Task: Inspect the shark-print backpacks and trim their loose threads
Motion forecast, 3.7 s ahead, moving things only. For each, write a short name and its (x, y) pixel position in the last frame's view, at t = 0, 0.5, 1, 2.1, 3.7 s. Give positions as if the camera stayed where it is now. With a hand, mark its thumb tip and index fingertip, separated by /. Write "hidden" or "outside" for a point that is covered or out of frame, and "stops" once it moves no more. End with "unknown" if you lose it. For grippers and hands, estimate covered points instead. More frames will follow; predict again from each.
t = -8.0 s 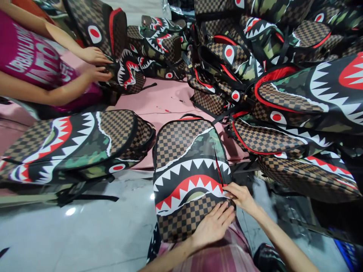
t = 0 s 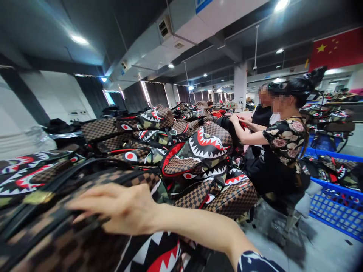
checkered camo shark-print backpack: (91, 227) outside outside outside outside

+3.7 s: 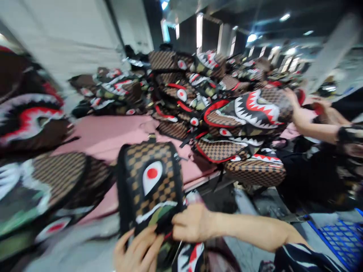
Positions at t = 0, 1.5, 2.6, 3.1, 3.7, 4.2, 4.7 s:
checkered camo shark-print backpack: (156, 204) (153, 216) (155, 183) (156, 167) (148, 180) (171, 207) (162, 221)
small metal thread snips: hidden hidden hidden (203, 196) hidden hidden (188, 161)
left hand: (155, 246)/(169, 236) (148, 240)/(151, 239) unknown
right hand: (174, 233)/(180, 234) (179, 169)/(177, 169) unknown

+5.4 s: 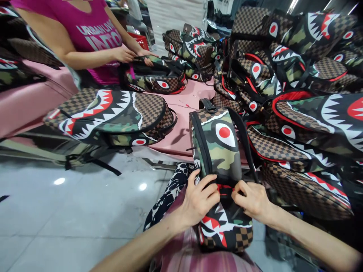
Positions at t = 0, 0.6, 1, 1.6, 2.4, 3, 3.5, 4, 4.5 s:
checkered camo shark-print backpack: (220, 178) (220, 164) (228, 167) (224, 168) (232, 166) stops
left hand: (214, 191)/(216, 198) (221, 204)/(220, 210) (226, 204)/(227, 208) (223, 206)/(225, 209) (229, 196)/(228, 200) (233, 193)/(231, 200) (235, 193)/(232, 196) (231, 193)/(233, 198) (232, 196)/(233, 197)
right hand: (241, 195)/(235, 198) (240, 205)/(238, 210) (247, 206)/(244, 212) (245, 206)/(241, 211) (250, 211)/(244, 212) (250, 210)/(246, 214) (256, 205)/(248, 198) (266, 203)/(259, 193) (258, 198)/(259, 199)

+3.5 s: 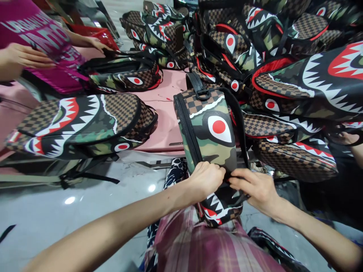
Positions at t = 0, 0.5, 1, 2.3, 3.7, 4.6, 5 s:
checkered camo shark-print backpack: (210, 151) (210, 151) (211, 153) (210, 151) (209, 153) (208, 146) (211, 102)
small metal thread snips: hidden (254, 166) hidden hidden (241, 195) (216, 169) (227, 156)
left hand: (220, 176)/(219, 180) (216, 178)/(219, 181) (217, 180)/(220, 180) (219, 178)/(220, 180) (217, 184)/(218, 188) unknown
right hand: (239, 184)/(232, 179) (248, 180)/(242, 172) (241, 176)/(243, 177) (235, 175)/(243, 178) (238, 187)/(230, 191) (224, 162)/(223, 168) (217, 172)/(220, 177)

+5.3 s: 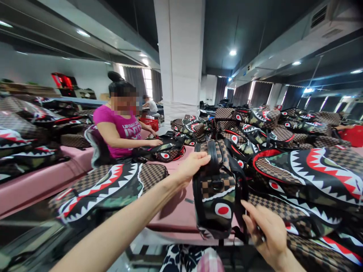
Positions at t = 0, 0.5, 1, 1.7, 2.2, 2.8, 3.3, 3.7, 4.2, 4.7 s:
checkered camo shark-print backpack: (218, 193) (214, 181) (213, 179) (211, 189) (216, 187) (226, 205) (223, 213) (202, 204) (191, 203) (207, 215)
small metal thread snips: (250, 219) (229, 193) (232, 188) (265, 170) (264, 192) (269, 236) (267, 234) (221, 198) (190, 188) hidden
left hand: (218, 160)/(214, 167) (210, 149)/(215, 147) (193, 147)/(194, 142) (222, 143)/(214, 151) (201, 171)/(196, 168) (208, 167)/(196, 168) (208, 158)/(194, 169) (217, 147)/(210, 155) (209, 149)/(205, 158) (217, 150)/(209, 157)
right hand: (244, 220)/(239, 208) (231, 183)/(221, 178) (233, 180)/(222, 173) (256, 166)/(250, 161) (256, 183)/(248, 178) (256, 211)/(247, 204) (253, 209)/(245, 202) (226, 184)/(214, 175) (185, 187)/(189, 179) (198, 188)/(198, 176)

